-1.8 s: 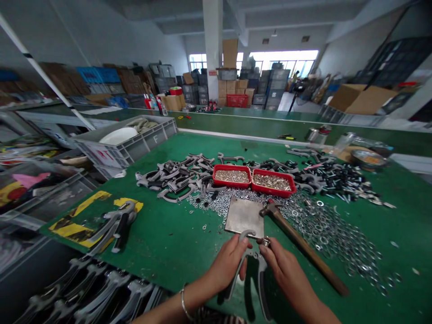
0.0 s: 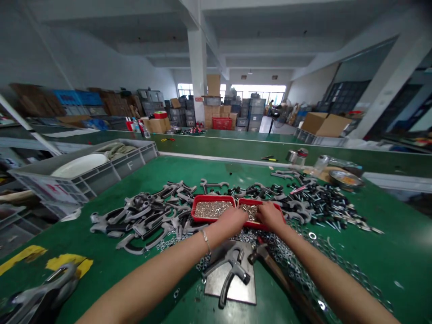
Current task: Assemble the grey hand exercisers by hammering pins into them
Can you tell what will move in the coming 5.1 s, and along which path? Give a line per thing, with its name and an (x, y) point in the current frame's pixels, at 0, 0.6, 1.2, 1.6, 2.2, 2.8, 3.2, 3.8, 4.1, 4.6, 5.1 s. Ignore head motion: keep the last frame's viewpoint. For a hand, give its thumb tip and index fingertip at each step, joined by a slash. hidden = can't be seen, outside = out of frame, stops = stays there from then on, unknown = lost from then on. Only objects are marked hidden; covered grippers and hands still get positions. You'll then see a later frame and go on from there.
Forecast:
grey exerciser handle with spring: (232, 273) (232, 273) (232, 276) (232, 277) (239, 270) (236, 273) (236, 273) (236, 276) (234, 275) (230, 264) (230, 283)
grey hooked exerciser handle: (221, 257) (221, 257) (231, 253) hidden hidden hidden hidden hidden hidden hidden (246, 286)
wooden-handled hammer: (278, 276) (278, 276) (278, 276) hidden hidden hidden hidden (277, 270) (270, 272) (300, 305) (293, 299)
right hand: (258, 213)/(260, 214) (258, 208)/(257, 209) (263, 253)/(262, 255) (247, 246)/(248, 250) (243, 247)/(246, 251) (243, 250)/(246, 255) (245, 251)/(246, 255) (273, 273)/(274, 276) (265, 275)/(266, 278) (298, 297)/(299, 312) (262, 248)/(266, 250)

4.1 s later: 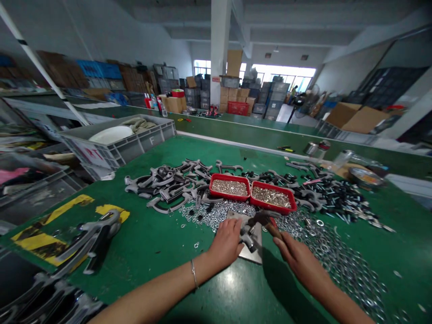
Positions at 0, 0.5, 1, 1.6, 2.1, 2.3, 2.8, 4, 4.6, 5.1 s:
grey exerciser handle with spring: (246, 238) (243, 230) (241, 244) (236, 239) (236, 239) (236, 237) (237, 237) (236, 236) (237, 237) (237, 241)
grey hooked exerciser handle: hidden hidden (255, 248) (249, 241) (250, 244) (250, 245) (250, 242) (249, 237) (251, 238) (251, 240)
wooden-handled hammer: (279, 238) (301, 268) (301, 265) stops
red-handled awl: (273, 223) (273, 223) (271, 219) (258, 211) (252, 214) (245, 203) (261, 212) (273, 219) stops
left hand: (242, 242)/(244, 220) (245, 235)/(242, 214) (247, 251)/(241, 232) (240, 238)/(237, 227) (240, 237)/(237, 226) (241, 237)/(237, 226) (241, 236)/(237, 227) (223, 183)/(225, 186) (242, 226)/(240, 228) (242, 226)/(239, 227)
right hand: (274, 241)/(274, 244) (301, 262)/(298, 273) (271, 223)/(274, 225) (255, 213)/(257, 216) (247, 216)/(251, 219) (244, 207)/(246, 212) (255, 214)/(255, 217) (254, 194)/(254, 197) (240, 186)/(241, 187) (254, 209)/(252, 210)

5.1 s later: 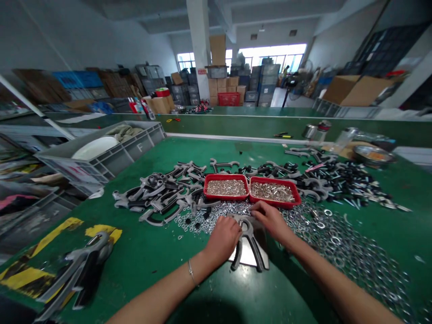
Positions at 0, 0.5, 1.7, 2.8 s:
wooden-handled hammer: (311, 266) (311, 266) hidden (281, 247)
left hand: (242, 232)/(239, 233) (233, 225)/(236, 223) (218, 184)/(219, 184) (241, 215)/(240, 220)
right hand: (253, 210)/(251, 211) (248, 235)/(246, 237) unknown

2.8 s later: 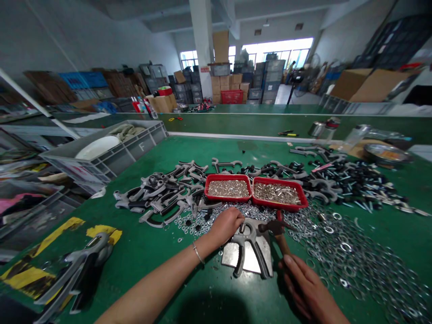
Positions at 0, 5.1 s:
wooden-handled hammer: (286, 255) (289, 285)
left hand: (243, 218)/(243, 223) (204, 300)/(205, 298)

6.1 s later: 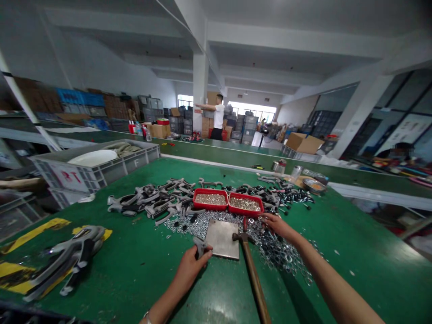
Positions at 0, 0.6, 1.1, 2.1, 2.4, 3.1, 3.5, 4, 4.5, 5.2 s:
grey exerciser handle: (200, 248) (201, 266) (214, 238) (238, 226) (233, 224) (233, 227) (236, 222) (229, 232) (230, 241) (220, 245)
small metal spring: hidden hidden (263, 223) (254, 230) (257, 228) (246, 234) (251, 235) (246, 238) (246, 241) (246, 245)
left hand: (212, 252)/(210, 249) (215, 271)/(212, 271) (228, 243)/(225, 244) (249, 231)/(247, 231) (245, 228)/(242, 228) (246, 231)/(244, 233) (245, 227)/(244, 226) (243, 235)/(242, 238) (235, 246)/(233, 248) (223, 247)/(223, 238)
right hand: (263, 218)/(258, 215) (269, 235)/(264, 234) (263, 219)/(261, 221) (258, 229)/(258, 228) (260, 226)/(258, 226) (251, 231)/(250, 230) (254, 232)/(253, 237) (250, 232)/(250, 239) (249, 236)/(250, 240) (244, 242)/(246, 243)

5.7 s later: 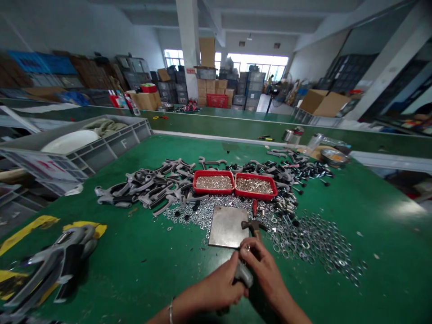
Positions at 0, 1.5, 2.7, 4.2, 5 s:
grey exerciser handle: (242, 274) (235, 244) (233, 248) (233, 252) (236, 260)
small metal spring: (244, 254) (228, 230) (227, 228) (228, 236) (233, 252)
adjustment screw with black knob: hidden (245, 248) (247, 247) (243, 255) (241, 265)
left hand: (249, 282)/(249, 258) (236, 231)/(238, 237) (234, 230)/(238, 238) (231, 238)/(237, 240) (239, 252)/(242, 253)
right hand: (244, 249)/(243, 250) (254, 251)/(246, 238) (253, 255)/(247, 247) (238, 262)/(241, 262) (245, 255)/(240, 277)

